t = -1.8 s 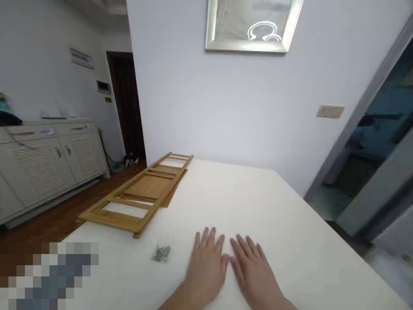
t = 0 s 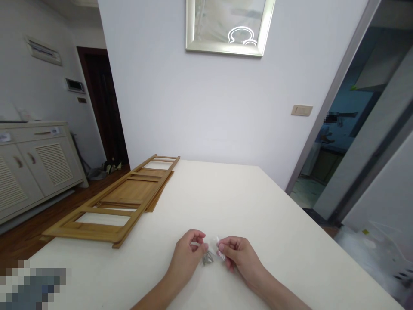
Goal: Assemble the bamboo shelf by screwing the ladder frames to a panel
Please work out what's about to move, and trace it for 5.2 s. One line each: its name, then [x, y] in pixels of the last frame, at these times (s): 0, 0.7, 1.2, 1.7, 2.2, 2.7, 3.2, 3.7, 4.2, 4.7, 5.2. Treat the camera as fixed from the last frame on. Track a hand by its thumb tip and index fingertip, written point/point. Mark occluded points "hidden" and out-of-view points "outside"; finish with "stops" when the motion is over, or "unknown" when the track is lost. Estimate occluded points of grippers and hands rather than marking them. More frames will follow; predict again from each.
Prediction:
bunch of metal screws: [208, 257] [203, 252] [205, 249] [206, 246] [208, 244] [210, 246] [211, 248] [210, 252] [218, 262] stops
silver Allen key: hidden hidden hidden hidden hidden hidden [222, 251] [223, 257] [226, 264] hidden hidden
left hand: [206, 243]/[205, 237] [198, 237]/[196, 231] [216, 256]/[218, 254] [213, 251]/[214, 258] [213, 249]/[213, 263] [208, 254]/[207, 264] [208, 239]/[211, 238] [211, 243]/[205, 249] [207, 237]/[204, 244] [217, 258]/[210, 253] [217, 258]/[210, 255]
right hand: [216, 243]/[217, 251] [214, 250]/[217, 259] [212, 252]/[219, 259] [211, 253]/[215, 260] [213, 259]/[216, 264] [217, 252]/[223, 255] [225, 249]/[229, 238] [222, 250]/[222, 244] [219, 251]/[213, 254] [220, 258]/[215, 257] [219, 261]/[213, 259]

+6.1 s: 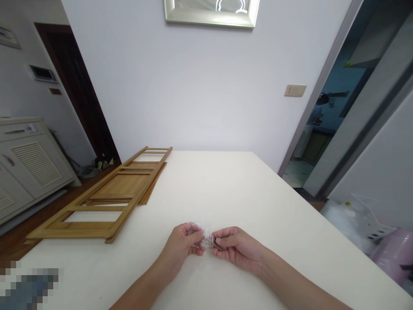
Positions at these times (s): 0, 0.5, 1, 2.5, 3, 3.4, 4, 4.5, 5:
small clear plastic bag: [203, 236] [203, 235] [192, 223] [191, 222] [178, 257] [180, 263] [174, 274] [178, 276] [177, 276]
bunch of metal screws: [216, 243] [215, 241] [218, 231] [215, 241] [209, 252] [203, 255] [179, 268] [181, 276] [178, 276]
left hand: [207, 230]/[202, 233] [206, 232]/[202, 235] [195, 225]/[194, 219] [190, 221]/[186, 220] [181, 251]/[174, 245] [170, 250]/[173, 241] [168, 273]/[176, 274] stops
right hand: [216, 241]/[211, 238] [216, 241]/[212, 237] [221, 233]/[217, 228] [216, 241]/[215, 236] [210, 252]/[209, 247] [205, 257]/[204, 251] [187, 271]/[177, 280] [195, 274]/[177, 277] [191, 266]/[176, 274]

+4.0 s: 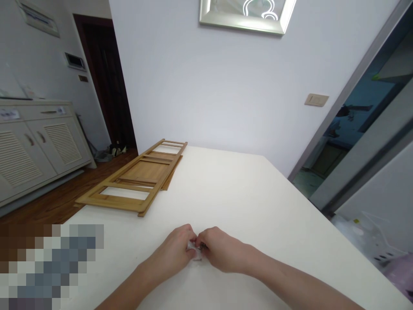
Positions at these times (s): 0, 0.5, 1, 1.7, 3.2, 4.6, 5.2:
small clear plastic bag: [195, 251] [197, 254] [197, 255] [199, 256] [204, 256] [198, 261] [212, 294]
bunch of metal screws: [201, 246] [204, 253] [202, 252] [205, 252] [216, 293] stops
silver Allen key: hidden hidden hidden [209, 243] hidden [241, 293] [246, 301]
left hand: [190, 250]/[197, 251] [190, 252]/[198, 252] [191, 252]/[196, 253] [199, 253]/[205, 253] [194, 253]/[197, 253] [192, 270]/[199, 255] outside/[217, 294]
right hand: [208, 250]/[199, 256] [216, 253]/[200, 253] [213, 246]/[200, 251] [216, 247]/[200, 246] [238, 290]/[233, 294] [225, 253]/[219, 259] [232, 292]/[232, 296]

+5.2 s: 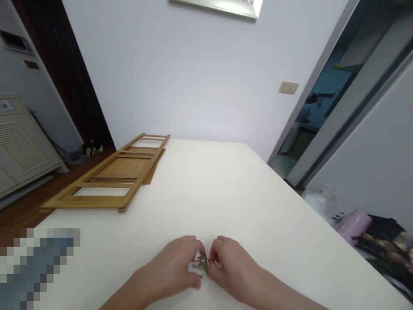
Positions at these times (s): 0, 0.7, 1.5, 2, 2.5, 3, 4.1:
small clear plastic bag: [199, 266] [209, 289] stops
silver Allen key: [227, 266] [233, 273] [237, 305] [237, 300] stops
bamboo ladder frame: [121, 166] [121, 166] [121, 166] [121, 166] [124, 168] [124, 168] [185, 173]
left hand: [196, 281]/[201, 264] [201, 307]/[209, 279] [174, 234]/[177, 234] [145, 207]/[143, 198] [136, 197]/[126, 197] [137, 194]/[132, 196] [174, 209]/[180, 209]
right hand: [214, 260]/[214, 263] [245, 285]/[243, 293] outside [251, 255]/[251, 264] [249, 220]/[247, 224] [248, 219]/[245, 223] [237, 215]/[238, 223]

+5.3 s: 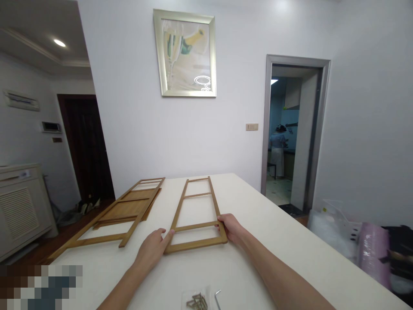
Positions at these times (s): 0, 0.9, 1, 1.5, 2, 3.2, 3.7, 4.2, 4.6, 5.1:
bamboo ladder frame: [196, 209] [191, 212] [190, 213] [191, 201] [196, 201] [186, 211] stops
bamboo ladder frame: [124, 208] [124, 208] [124, 208] [124, 208] [124, 208] [124, 208] [124, 209] [125, 210] [135, 209] [149, 199]
left hand: [171, 228]/[167, 231] [170, 240]/[161, 245] [166, 241]/[159, 248] [168, 214]/[169, 216] [180, 222]/[185, 203] [159, 231]/[152, 239] [132, 233]/[130, 236] [142, 235]/[139, 234] [152, 229]/[149, 233] [162, 226]/[161, 229]
right hand: [217, 216]/[218, 218] [218, 221]/[218, 222] [212, 226]/[215, 225] [214, 227]/[213, 228] [209, 225]/[210, 226] [208, 228]/[209, 229] [209, 226]/[209, 228] [209, 226]/[209, 229] [209, 226]/[209, 228] [207, 221]/[205, 225]

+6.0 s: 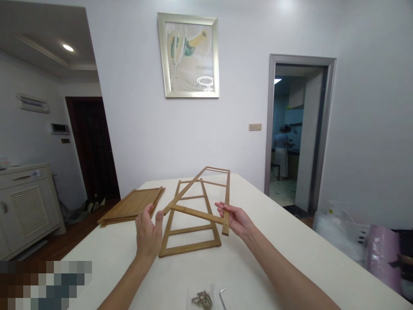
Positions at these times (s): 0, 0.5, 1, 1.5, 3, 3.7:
bamboo ladder frame: [201, 193] [209, 202] [216, 200] [221, 194] [238, 207] [236, 207]
left hand: [161, 210]/[154, 205] [177, 214]/[185, 217] [213, 195]/[215, 194] [229, 198]/[225, 189] [186, 248]/[186, 247] [177, 238]/[176, 234]
right hand: [223, 207]/[222, 201] [230, 213]/[226, 209] [227, 218]/[226, 220] [226, 218]/[227, 225] [264, 216]/[261, 215] [258, 216]/[262, 217]

